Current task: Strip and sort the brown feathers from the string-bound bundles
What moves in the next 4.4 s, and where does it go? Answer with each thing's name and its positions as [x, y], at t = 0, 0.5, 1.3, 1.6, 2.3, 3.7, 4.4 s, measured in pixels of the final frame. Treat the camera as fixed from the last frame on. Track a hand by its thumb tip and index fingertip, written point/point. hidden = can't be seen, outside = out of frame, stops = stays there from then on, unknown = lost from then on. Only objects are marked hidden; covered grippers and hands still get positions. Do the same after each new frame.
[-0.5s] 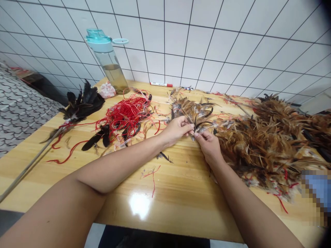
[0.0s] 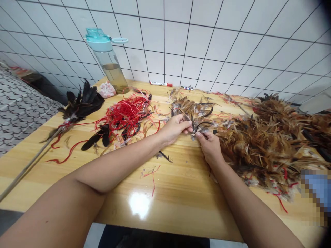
left hand: [193, 122]/[190, 123] [194, 125]/[192, 124] [196, 131]/[193, 129] [196, 135]/[193, 133] [194, 137]/[189, 134] [195, 134]/[195, 132] [198, 127]/[192, 130]
right hand: [195, 132]/[195, 133] [194, 132]/[194, 132] [195, 132]/[193, 133] [197, 132]/[195, 134] [192, 135]/[194, 141] [192, 136]/[194, 140] [191, 137]/[191, 137]

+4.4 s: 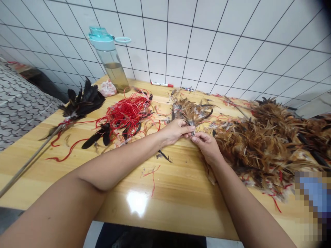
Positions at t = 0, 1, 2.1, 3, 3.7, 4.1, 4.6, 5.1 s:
small bunch of brown feathers: [197, 132] [196, 131] [197, 131] [196, 132] [197, 131] [200, 131] [208, 127] [206, 127]
left hand: [198, 128]/[192, 131] [199, 129]/[193, 132] [199, 129]/[193, 131] [196, 138]/[197, 135] [196, 135]/[193, 135] [196, 133]/[196, 132] [186, 127]/[189, 128] [191, 131]/[191, 132]
right hand: [191, 138]/[191, 138] [190, 137]/[191, 139] [191, 136]/[193, 138] [189, 139]/[189, 141] [192, 136]/[192, 141] [193, 136]/[194, 140] [203, 130]/[203, 133] [201, 130]/[201, 134]

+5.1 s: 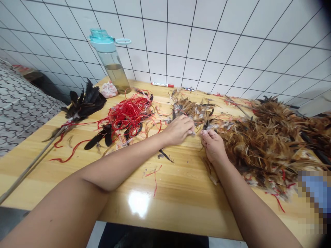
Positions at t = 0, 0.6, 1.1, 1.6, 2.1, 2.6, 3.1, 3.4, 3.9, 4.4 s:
small bunch of brown feathers: [206, 127] [201, 130] [205, 125] [205, 125] [207, 124] [206, 124] [204, 124] [204, 125] [201, 126] [198, 131]
left hand: [192, 131]/[192, 132] [194, 133]/[191, 132] [189, 120]/[191, 120] [180, 121]/[180, 122] [175, 118]/[178, 120] [176, 120]/[178, 122] [170, 122]/[176, 122] [182, 126]/[186, 124] [192, 133]/[190, 133] [194, 135]/[189, 135]
right hand: [202, 130]/[202, 134] [195, 135]/[196, 140] [199, 132]/[199, 134] [199, 131]/[199, 134] [201, 130]/[201, 134] [200, 131]/[199, 135] [200, 132]/[199, 135] [200, 132]/[198, 136] [199, 133]/[199, 139] [193, 136]/[196, 142]

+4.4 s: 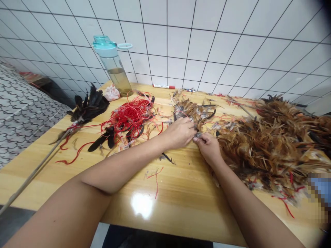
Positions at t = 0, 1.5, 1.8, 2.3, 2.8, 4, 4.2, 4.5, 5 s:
left hand: [196, 136]/[190, 137] [198, 132]/[195, 133] [198, 133]/[195, 133] [197, 135]/[194, 133] [196, 139]/[190, 138] [198, 132]/[196, 132] [185, 118]/[185, 117] [185, 123]/[182, 123] [175, 123]/[175, 125]

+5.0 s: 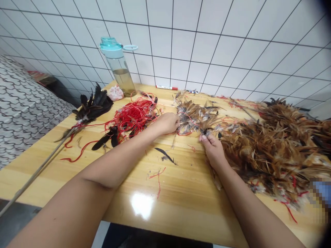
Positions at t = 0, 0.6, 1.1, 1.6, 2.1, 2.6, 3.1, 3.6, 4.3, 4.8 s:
left hand: [177, 124]/[177, 126] [179, 124]/[179, 127] [191, 128]/[187, 129] [193, 133]/[189, 135] [195, 131]/[192, 131] [197, 138]/[192, 136] [204, 139]/[198, 138] [203, 137]/[198, 138] [203, 131]/[198, 134] [204, 132]/[199, 135]

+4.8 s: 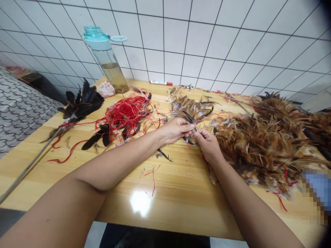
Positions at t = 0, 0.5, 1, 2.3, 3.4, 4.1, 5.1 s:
small bunch of brown feathers: [197, 128] [198, 127] [195, 128] [199, 126] [205, 124] [199, 125] [201, 124]
left hand: [198, 127]/[193, 130] [197, 129]/[191, 131] [196, 136]/[196, 133] [190, 129]/[189, 130] [193, 142]/[194, 140] [192, 131]/[190, 133] [189, 124]/[190, 123]
right hand: [193, 132]/[192, 136] [196, 130]/[193, 130] [191, 135]/[193, 139] [197, 132]/[197, 136] [201, 129]/[200, 133] [197, 133]/[197, 137] [199, 131]/[200, 136]

